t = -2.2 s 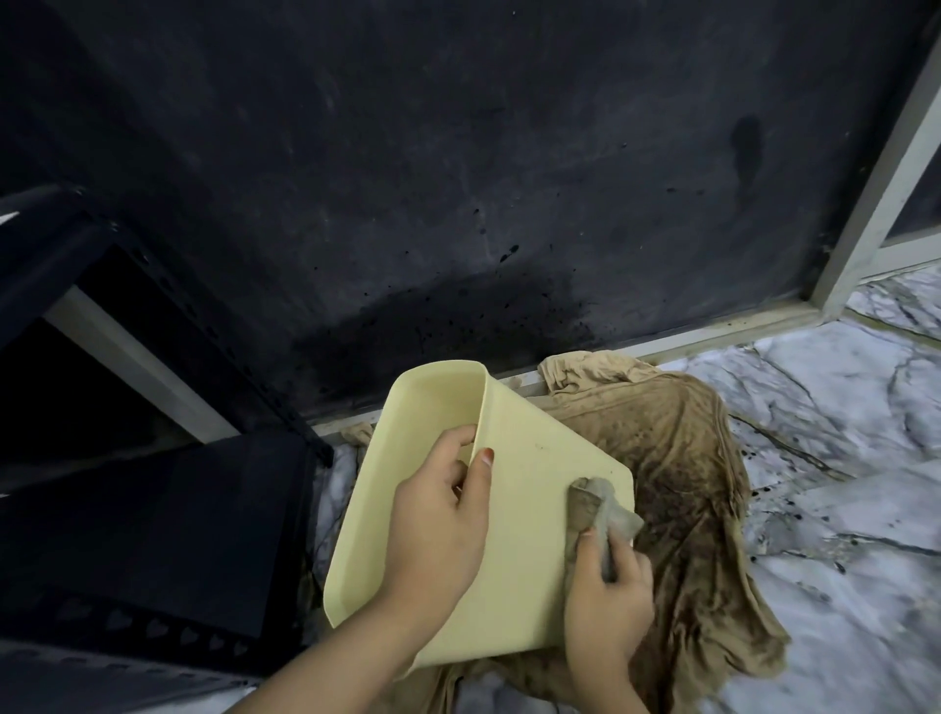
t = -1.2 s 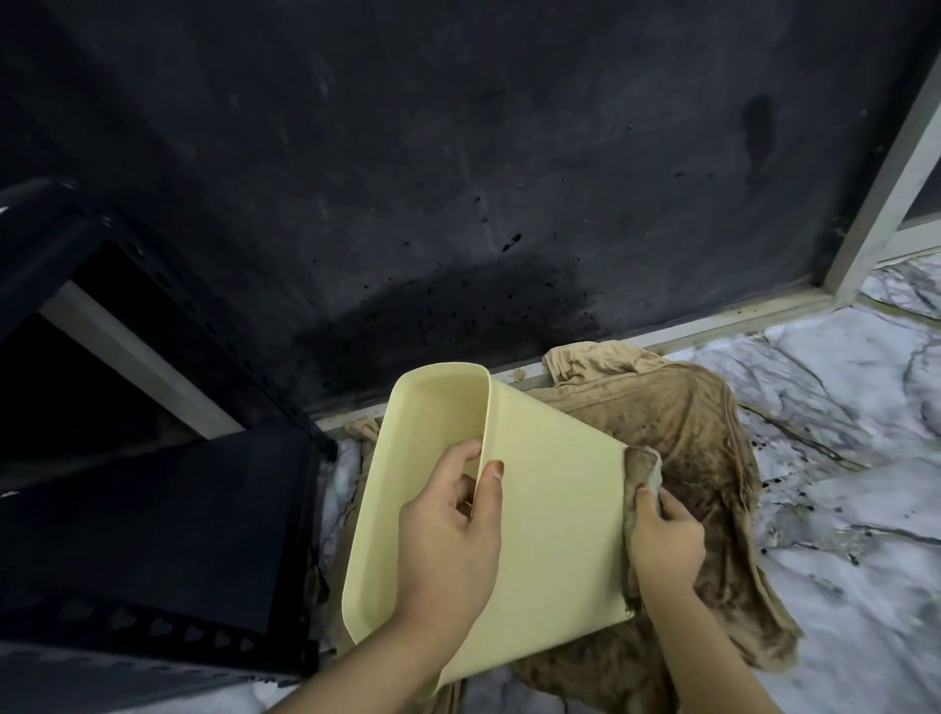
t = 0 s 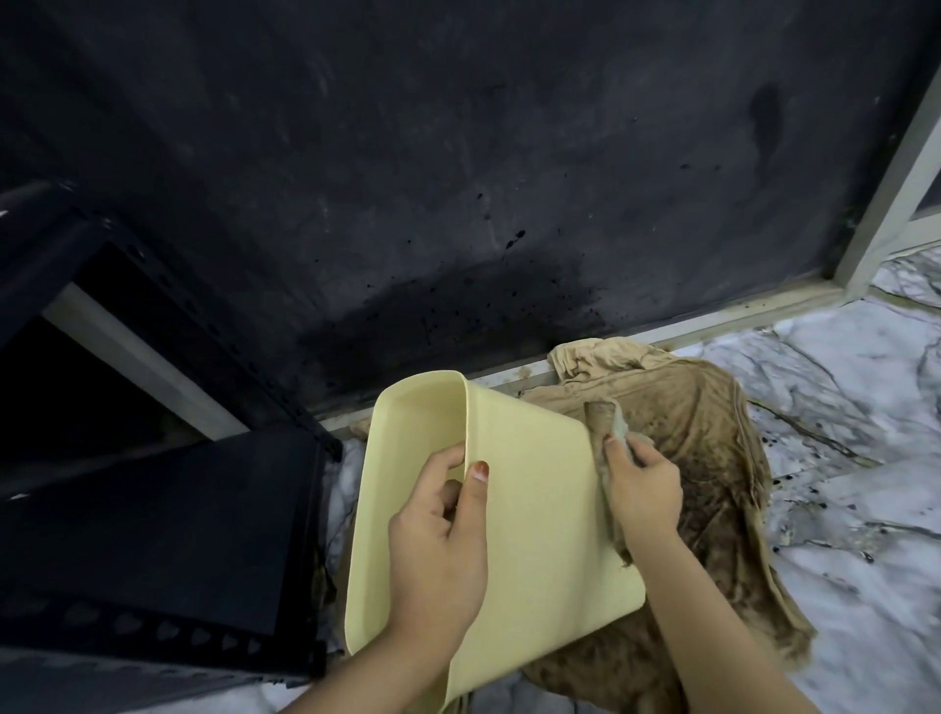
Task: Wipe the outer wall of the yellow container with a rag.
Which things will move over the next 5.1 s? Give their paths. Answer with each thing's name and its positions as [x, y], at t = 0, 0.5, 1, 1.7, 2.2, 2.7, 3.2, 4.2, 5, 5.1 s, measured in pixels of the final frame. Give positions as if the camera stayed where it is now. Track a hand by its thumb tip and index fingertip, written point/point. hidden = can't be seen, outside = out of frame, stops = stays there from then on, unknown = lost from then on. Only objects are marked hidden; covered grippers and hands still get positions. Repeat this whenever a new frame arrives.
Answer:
yellow plastic container: [500, 530] [508, 523] [508, 536] [498, 548] [487, 512] [487, 509] [495, 506] [501, 506] [481, 499] [483, 500]
small grey-green rag: [607, 442] [643, 547] [564, 429] [559, 468] [611, 485] [638, 502] [578, 461] [585, 482] [623, 487] [632, 499]
left hand: [479, 467]/[495, 460] [492, 452]/[501, 417] [506, 435]/[504, 403] [479, 427]/[474, 480] [464, 441]/[483, 473] [474, 442]/[494, 467] [486, 446]/[500, 474] [475, 433]/[508, 440] [457, 432]/[489, 431] [457, 431]/[492, 431]
right hand: [611, 435]/[617, 434] [643, 551]/[651, 549] [562, 445]/[575, 423] [555, 480]/[572, 447] [608, 496]/[619, 480] [636, 509]/[637, 505] [580, 475]/[583, 457] [582, 505]/[583, 486] [629, 497]/[634, 491] [637, 510]/[646, 507]

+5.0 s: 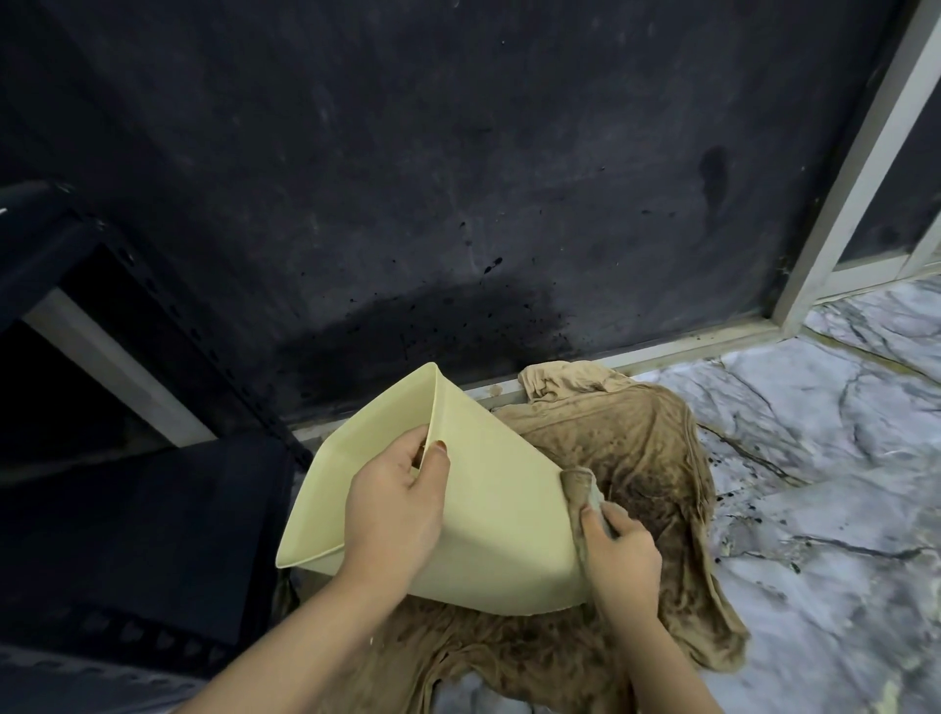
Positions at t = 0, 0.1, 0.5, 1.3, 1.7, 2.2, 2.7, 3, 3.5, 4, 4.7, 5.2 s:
yellow plastic container: [456, 501] [457, 501] [460, 502] [453, 500] [464, 499] [461, 503] [466, 504] [480, 504] [518, 510] [510, 509] [494, 537] [497, 536]
small grey-green rag: [584, 498] [591, 509] [494, 430] [586, 491] [550, 498] [511, 419] [588, 497] [576, 486] [563, 412] [578, 449] [588, 520] [585, 548]
left hand: [436, 438]/[465, 438] [436, 437]/[468, 438] [440, 439]/[467, 452] [430, 435]/[465, 441] [442, 437]/[466, 441] [439, 437]/[460, 445] [441, 439]/[455, 436] [457, 440]/[471, 445] [501, 484]/[515, 480] [514, 547]/[507, 549] [433, 548]/[407, 551] [415, 585]/[408, 611]
right hand: [588, 507]/[593, 502] [595, 519]/[604, 517] [495, 442]/[497, 428] [590, 498]/[597, 494] [548, 513]/[553, 502] [516, 422]/[516, 423] [595, 504]/[597, 505] [582, 490]/[585, 488] [544, 369]/[541, 398] [587, 450]/[607, 475] [598, 527]/[603, 531] [594, 560]/[603, 585]

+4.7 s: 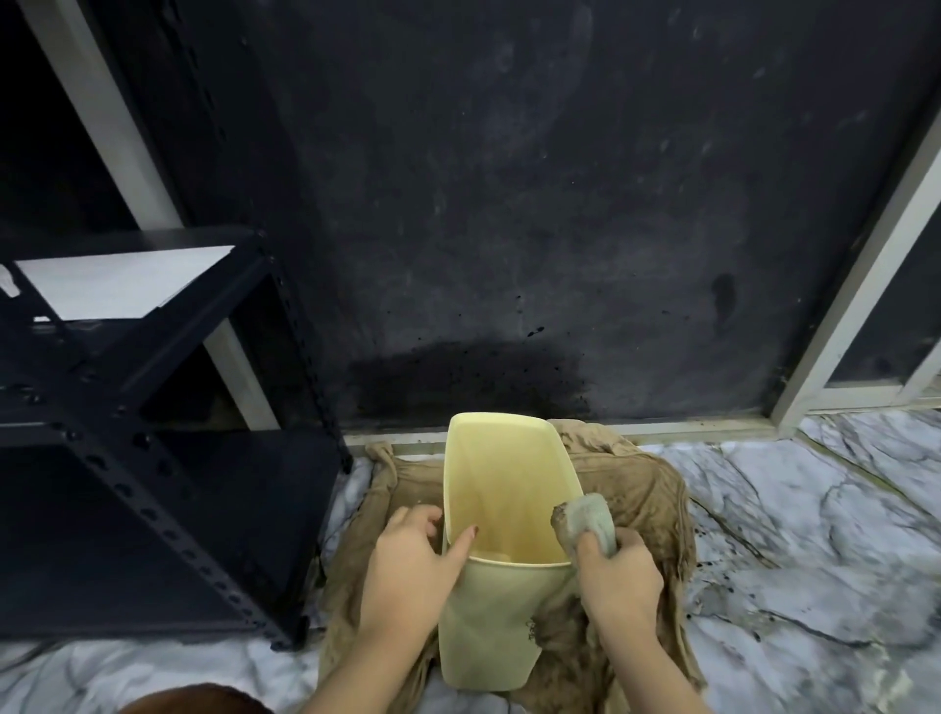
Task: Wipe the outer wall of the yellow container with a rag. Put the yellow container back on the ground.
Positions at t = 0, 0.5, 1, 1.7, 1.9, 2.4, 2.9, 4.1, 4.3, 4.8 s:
yellow plastic container: [503, 548] [504, 549] [505, 489] [496, 492] [494, 493] [490, 480] stops
small grey-green rag: [582, 530] [577, 549] [561, 491] [548, 479] [562, 479] [560, 505] [554, 562] [615, 251] [669, 98] outside
left hand: [472, 522]/[452, 522] [452, 550]/[444, 567] [442, 496]/[442, 510] [440, 487]/[436, 501] [441, 482]/[437, 499] [455, 544]/[451, 515] [468, 597]/[456, 540] [455, 230]/[435, 246] [450, 29]/[431, 109] outside
right hand: [588, 536]/[591, 540] [582, 560]/[586, 576] [563, 502]/[561, 507] [550, 484]/[559, 485] [565, 484]/[576, 483] [566, 501]/[578, 500] [557, 562]/[575, 567] [633, 227]/[651, 266] [697, 57]/[721, 121] outside

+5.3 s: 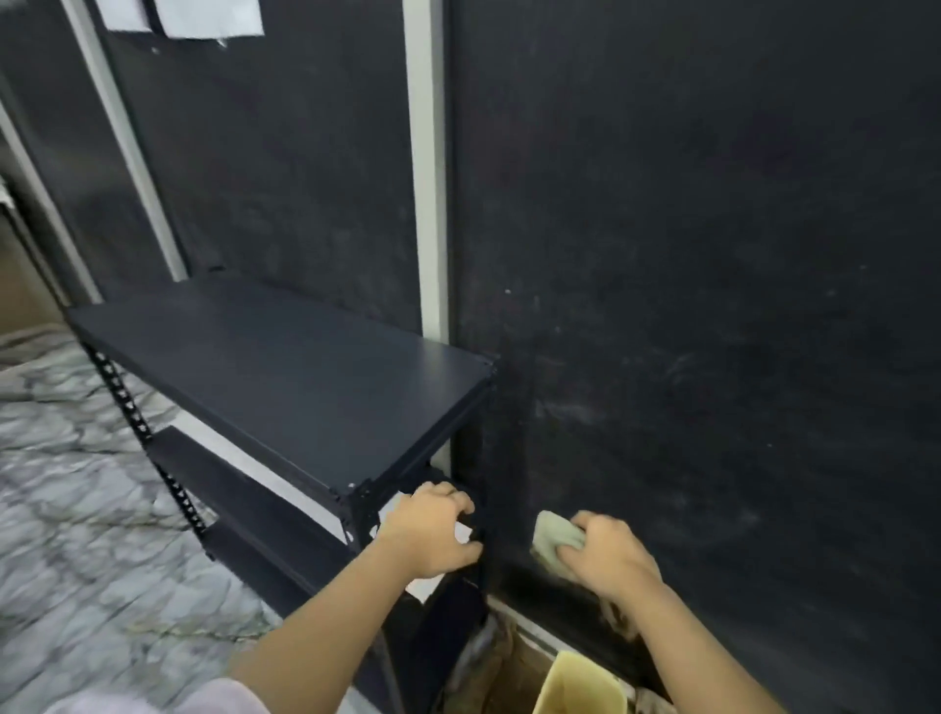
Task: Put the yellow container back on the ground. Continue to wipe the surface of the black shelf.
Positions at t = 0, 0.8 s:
small grey-green rag: [557, 542] [391, 372]
left hand: [482, 542]/[472, 503] [347, 402]/[341, 376]
right hand: [561, 544]/[562, 535] [397, 370]/[406, 361]

